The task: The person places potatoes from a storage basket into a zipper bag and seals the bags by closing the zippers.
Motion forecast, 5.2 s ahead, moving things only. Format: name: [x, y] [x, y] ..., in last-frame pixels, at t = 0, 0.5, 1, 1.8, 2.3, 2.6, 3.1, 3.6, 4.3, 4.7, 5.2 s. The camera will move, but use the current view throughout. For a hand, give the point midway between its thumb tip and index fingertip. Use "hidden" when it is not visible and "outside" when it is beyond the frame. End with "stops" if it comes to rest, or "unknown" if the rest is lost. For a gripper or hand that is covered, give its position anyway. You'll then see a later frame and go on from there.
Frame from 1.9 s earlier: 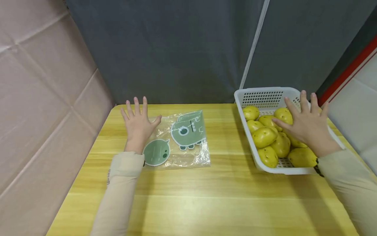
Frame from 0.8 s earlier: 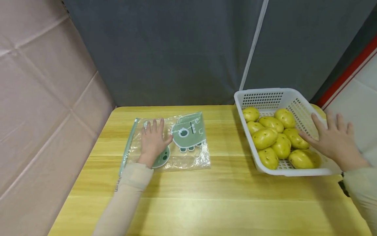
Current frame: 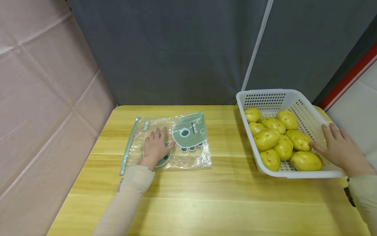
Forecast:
right hand: [320, 132] [327, 133] stops

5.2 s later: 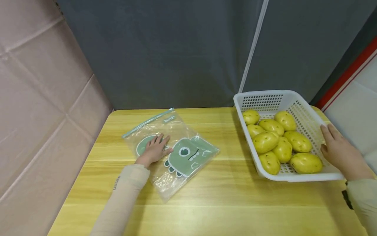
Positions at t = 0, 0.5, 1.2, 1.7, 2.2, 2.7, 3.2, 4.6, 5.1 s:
left hand: [170, 143] [171, 145] [176, 148] [175, 149] [174, 148] [173, 145] [173, 145] [184, 144] [185, 146]

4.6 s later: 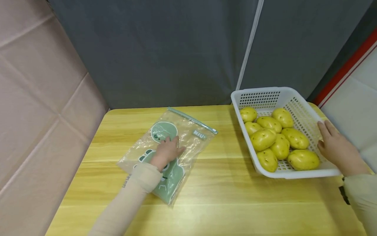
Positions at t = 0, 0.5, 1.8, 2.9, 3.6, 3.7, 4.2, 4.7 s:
left hand: [181, 143] [183, 145] [185, 144] [185, 142] [212, 145] [212, 146] [212, 148] [207, 148]

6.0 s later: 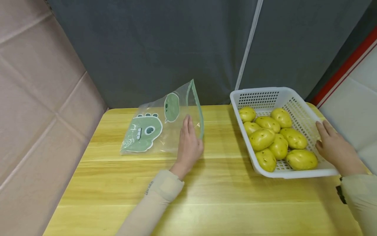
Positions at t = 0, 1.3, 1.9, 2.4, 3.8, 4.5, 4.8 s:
left hand: [193, 128] [182, 120] [180, 119] [178, 122] [183, 122] [186, 122] [187, 123]
right hand: [321, 131] [321, 131] [321, 131] [321, 131] [318, 128] [277, 136] [267, 140]

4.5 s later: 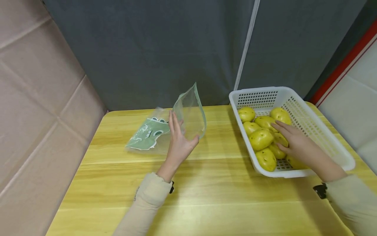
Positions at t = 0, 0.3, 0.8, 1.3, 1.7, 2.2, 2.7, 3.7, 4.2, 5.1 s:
clear zipper bag with green monster print: [166, 125] [167, 125] [167, 125] [167, 125] [166, 126] [167, 126] [170, 126] [172, 127] [173, 127] [178, 127]
yellow potato: [261, 139] [261, 139] [259, 140] [259, 140] [259, 140] [262, 132] [255, 129] [231, 129] [229, 121] [212, 127]
right hand: [277, 135] [267, 140] [262, 142] [262, 141] [262, 141] [268, 135] [261, 130] [236, 132] [233, 123] [216, 126]

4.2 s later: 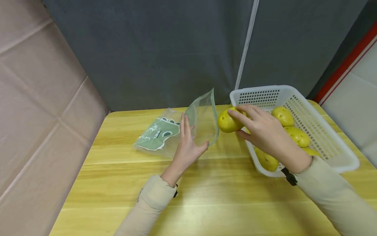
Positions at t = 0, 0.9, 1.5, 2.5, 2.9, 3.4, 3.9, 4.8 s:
clear zipper bag with green monster print: [176, 127] [180, 127] [181, 128] [192, 120] [198, 112] [200, 115] [203, 121] [201, 124]
yellow potato: [230, 121] [213, 127] [211, 127] hidden hidden hidden hidden hidden
left hand: [197, 128] [202, 130] [202, 130] [189, 108] [189, 95] [192, 101] [195, 125] [189, 127]
right hand: [235, 123] [217, 126] [215, 124] [217, 135] [227, 119] [230, 113] [231, 114] [238, 122]

